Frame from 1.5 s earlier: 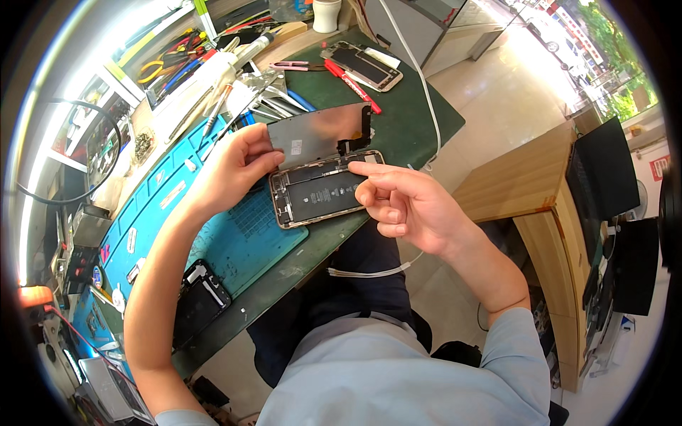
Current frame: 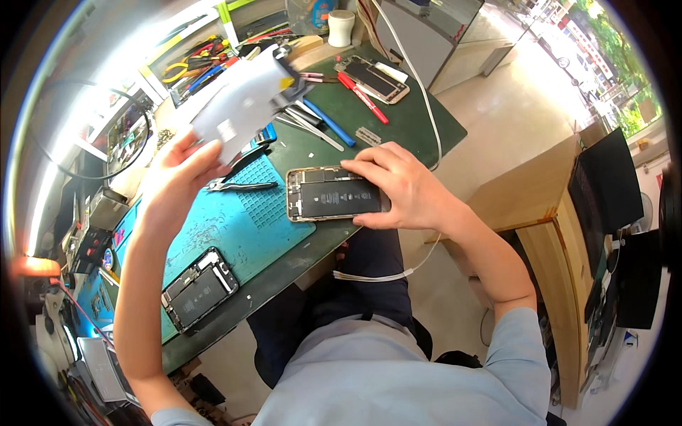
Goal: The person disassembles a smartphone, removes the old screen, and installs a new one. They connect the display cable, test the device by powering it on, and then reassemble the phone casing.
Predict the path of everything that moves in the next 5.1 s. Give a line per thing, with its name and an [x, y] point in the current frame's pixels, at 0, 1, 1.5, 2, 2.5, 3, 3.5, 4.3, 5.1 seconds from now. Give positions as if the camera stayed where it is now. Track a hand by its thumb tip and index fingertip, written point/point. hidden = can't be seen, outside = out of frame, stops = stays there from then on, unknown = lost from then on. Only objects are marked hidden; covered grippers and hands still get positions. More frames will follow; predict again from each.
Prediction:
phone display panel with flex cables: [243, 101] [168, 255] [168, 231] [165, 265] [160, 263] [160, 263] [164, 273] [161, 251] [164, 245]
open gold-edged phone body: [337, 194] [340, 108] stops
left hand: [211, 147]/[218, 130] [150, 282]/[144, 265] [224, 315]/[194, 286] [215, 311]/[193, 291] [200, 298]/[184, 275] [199, 297]/[188, 279] [198, 301]/[177, 274] [189, 293]/[169, 280] [180, 278]/[168, 266]
right hand: [361, 221]/[348, 166] [190, 250]/[170, 228] [184, 225]/[174, 212] [188, 255]/[169, 250] [180, 254]/[164, 245] [179, 254]/[165, 242] [185, 262]/[171, 254] [175, 248]/[165, 231] [174, 240]/[170, 228]

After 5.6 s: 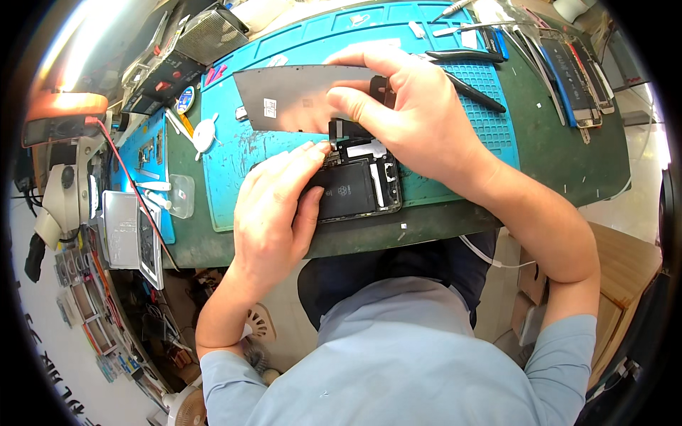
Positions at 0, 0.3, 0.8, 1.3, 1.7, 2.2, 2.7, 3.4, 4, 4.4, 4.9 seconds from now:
phone display panel with flex cables: [311, 99] [298, 114] [297, 119] [300, 119] [298, 120] [298, 121] [298, 122] [297, 121] [297, 122] [295, 121] [292, 125]
left hand: [311, 186]/[321, 151] [311, 191]/[321, 154] [308, 190]/[320, 154] [309, 189]/[323, 150] [310, 186]/[322, 146] [316, 184]/[322, 144] [315, 184]/[319, 145] [358, 224]/[332, 148] [357, 226]/[318, 135] [358, 227]/[317, 135] [322, 193]/[314, 150]
right hand: [340, 96]/[331, 74] [332, 113]/[321, 95] [325, 119]/[318, 102] [322, 121]/[317, 105] [321, 120]/[314, 108] [321, 119]/[314, 108] [318, 123]/[312, 114] [320, 120]/[316, 108] [321, 121]/[312, 103] [324, 121]/[314, 101] [326, 123]/[314, 106]

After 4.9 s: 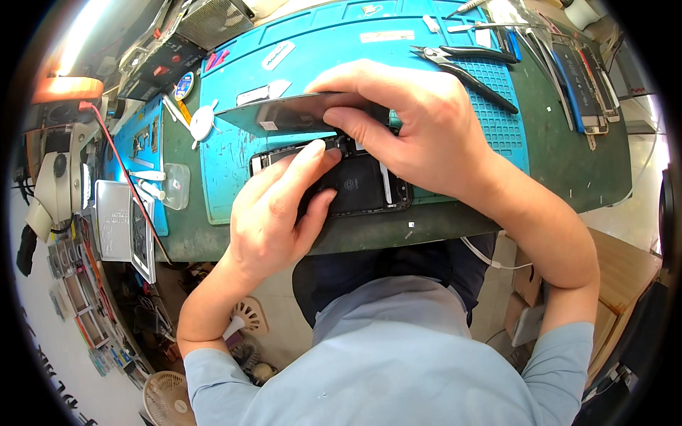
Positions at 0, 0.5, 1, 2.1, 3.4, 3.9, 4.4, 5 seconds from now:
phone display panel with flex cables: [298, 113] [298, 114] [299, 112] [302, 113] [304, 103] [307, 107] [314, 104] [314, 98]
left hand: [326, 187]/[322, 141] [325, 184]/[314, 126] [317, 185]/[302, 138] [331, 185]/[321, 141] [313, 182]/[301, 137] [275, 130]/[280, 96] [277, 133]/[278, 99] [280, 125]/[281, 86]
right hand: [335, 113]/[324, 94] [338, 114]/[318, 92] [335, 114]/[319, 93] [328, 115]/[321, 96] [329, 106]/[322, 84] [351, 109]/[333, 71] [405, 200]/[391, 166] [388, 177]/[370, 157]

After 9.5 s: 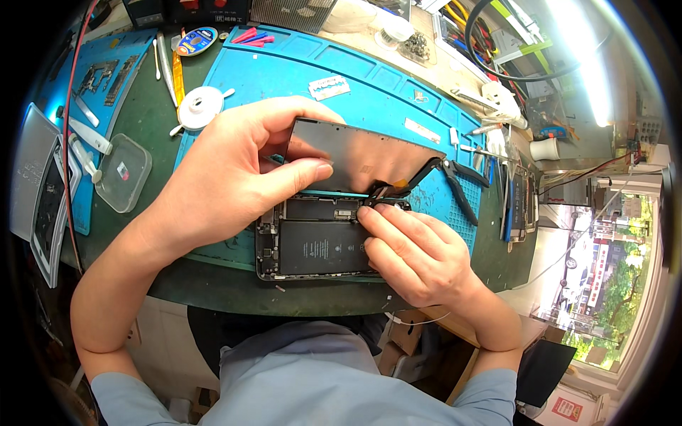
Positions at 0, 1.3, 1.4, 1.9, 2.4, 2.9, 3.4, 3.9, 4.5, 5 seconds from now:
phone display panel with flex cables: [362, 158] [365, 161] [363, 161] [358, 157] [341, 149] [340, 227] [353, 238] [357, 248] [373, 257] [373, 257]
open black phone body: [334, 237] [333, 237] [357, 243] stops
white charging cable: [533, 279] [533, 279] [533, 279] [520, 279] [506, 287] [505, 305] stops
bundle of cream power supply leads: hidden hidden hidden hidden hidden [615, 206] [615, 206] [615, 206] [615, 206] [573, 184]
left hand: [320, 174]/[338, 131] [315, 170]/[331, 131] [314, 168]/[329, 130] [293, 156]/[308, 116] [251, 131]/[269, 102] [246, 212]/[294, 175] [258, 244]/[303, 177] [271, 261]/[296, 179] [245, 254]/[225, 156] [223, 253]/[202, 178]
right hand: [381, 255]/[378, 238] [377, 248]/[377, 228] [387, 251]/[389, 234] [366, 302]/[372, 288] [372, 308]/[370, 303] [441, 332]/[434, 313] [623, 102]/[644, 116] [625, 128]/[634, 132] [612, 183]/[611, 175] [561, 170]/[562, 161]

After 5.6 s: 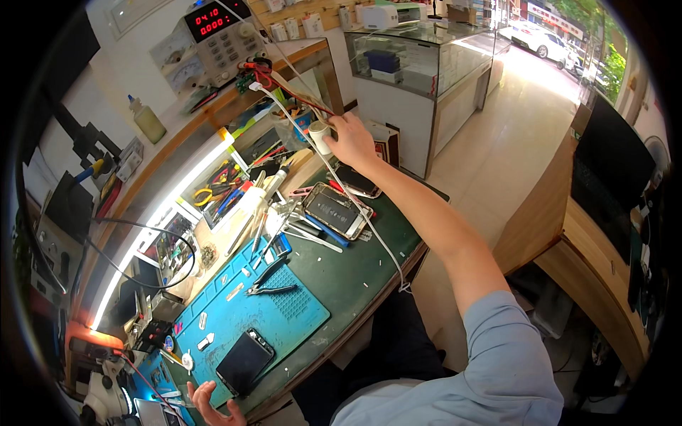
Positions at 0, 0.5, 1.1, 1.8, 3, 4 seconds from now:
bundle of cream power supply leads: [336, 119] [400, 137] [497, 225] [443, 271] [441, 262] [358, 300]
left hand: [228, 400]/[199, 386] [228, 407]/[204, 395] [361, 380]/[361, 366] [361, 366]/[386, 344] [382, 376]/[382, 365] [278, 398]/[274, 394]
right hand: [325, 137]/[331, 124] [403, 144]/[411, 147] [491, 214]/[496, 227] [454, 230]/[449, 244] [496, 211]/[504, 206] [284, 391]/[279, 386]

